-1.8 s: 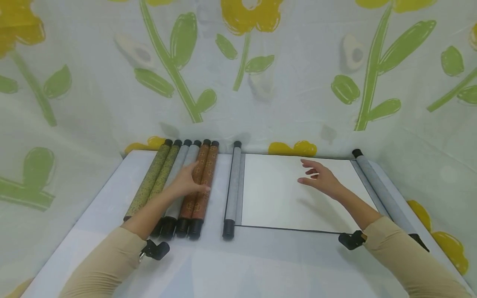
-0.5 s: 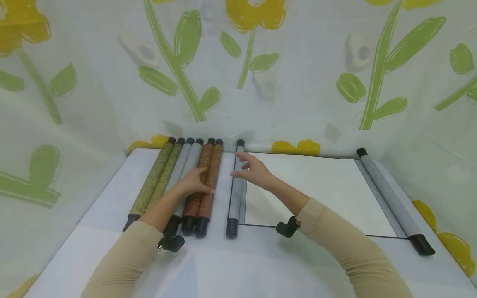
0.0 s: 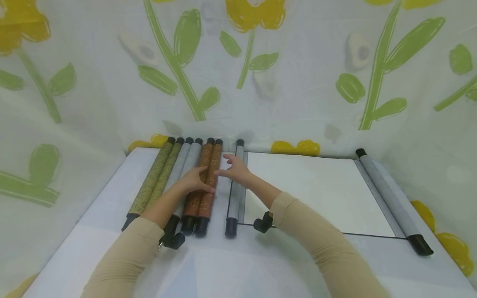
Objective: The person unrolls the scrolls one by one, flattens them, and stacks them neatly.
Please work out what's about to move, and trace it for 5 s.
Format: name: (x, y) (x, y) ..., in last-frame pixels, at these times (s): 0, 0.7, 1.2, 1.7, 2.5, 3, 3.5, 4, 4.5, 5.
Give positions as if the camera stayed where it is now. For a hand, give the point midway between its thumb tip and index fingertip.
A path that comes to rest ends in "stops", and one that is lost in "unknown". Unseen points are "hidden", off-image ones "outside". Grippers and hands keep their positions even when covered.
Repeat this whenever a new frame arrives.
red-brown patterned scroll: (205, 183) (206, 184) (210, 184) (208, 180) (217, 183) (232, 186) (239, 186) (248, 185) (252, 186) (254, 188)
left hand: (208, 178) (209, 179) (215, 180) (213, 178) (222, 178) (237, 180) (240, 180) (244, 178) (249, 177) (244, 176)
right hand: (218, 164) (209, 169) (211, 171) (209, 168) (218, 167) (227, 168) (237, 167) (252, 167) (252, 167) (262, 165)

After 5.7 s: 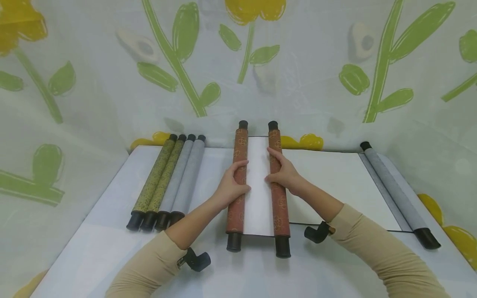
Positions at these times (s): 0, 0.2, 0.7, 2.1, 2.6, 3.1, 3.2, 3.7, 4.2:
right hand: (266, 163) (269, 162) (270, 163) (279, 162) (281, 160) (282, 161) (284, 161) (284, 161) (291, 159)

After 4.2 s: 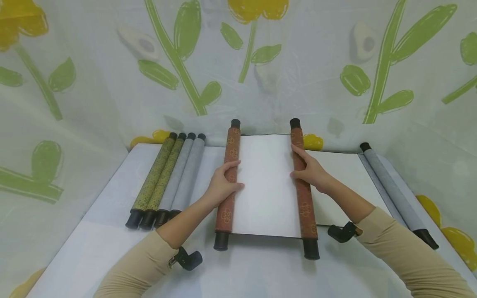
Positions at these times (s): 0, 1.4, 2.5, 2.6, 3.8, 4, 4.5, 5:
left hand: (240, 173) (239, 174) (235, 173) (235, 173) (231, 170) stops
right hand: (291, 159) (295, 162) (299, 161) (299, 161) (307, 159) (308, 159) stops

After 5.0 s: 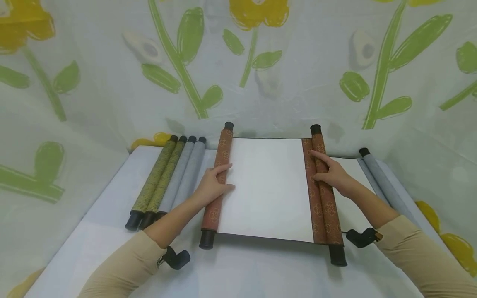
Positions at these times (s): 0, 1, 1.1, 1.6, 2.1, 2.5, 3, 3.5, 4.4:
left hand: (230, 175) (226, 173) (225, 174) (217, 173) (222, 176) (216, 174) (219, 176) (214, 174) (211, 175)

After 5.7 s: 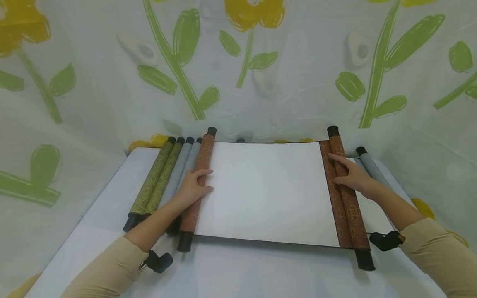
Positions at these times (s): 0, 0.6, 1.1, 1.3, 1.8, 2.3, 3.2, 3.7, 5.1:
red-brown patterned scroll: (269, 193) (270, 193) (271, 193) (272, 192) (272, 192) (273, 190) (281, 190) (288, 189) (295, 189)
left hand: (209, 179) (204, 177) (206, 179) (206, 179) (202, 177) (205, 177) (205, 176) (208, 174) (225, 173)
right hand: (330, 167) (333, 169) (337, 169) (337, 169) (339, 168) (343, 165) (353, 167) (360, 165) (367, 173)

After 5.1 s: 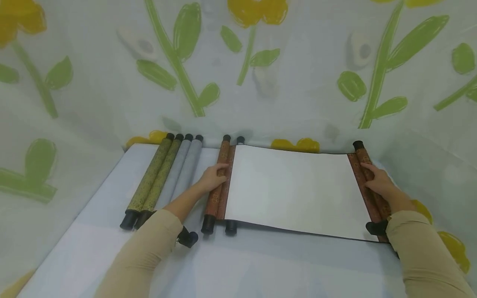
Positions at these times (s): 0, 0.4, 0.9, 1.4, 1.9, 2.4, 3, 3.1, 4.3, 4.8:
left hand: (225, 171) (224, 173) (224, 173) (223, 169) (208, 165) (196, 161) (179, 159) (177, 162) (176, 179) (183, 187)
right hand: (366, 174) (366, 178) (358, 172) (341, 163) (331, 161) (316, 157) (291, 154) (285, 154) (228, 161) (204, 167)

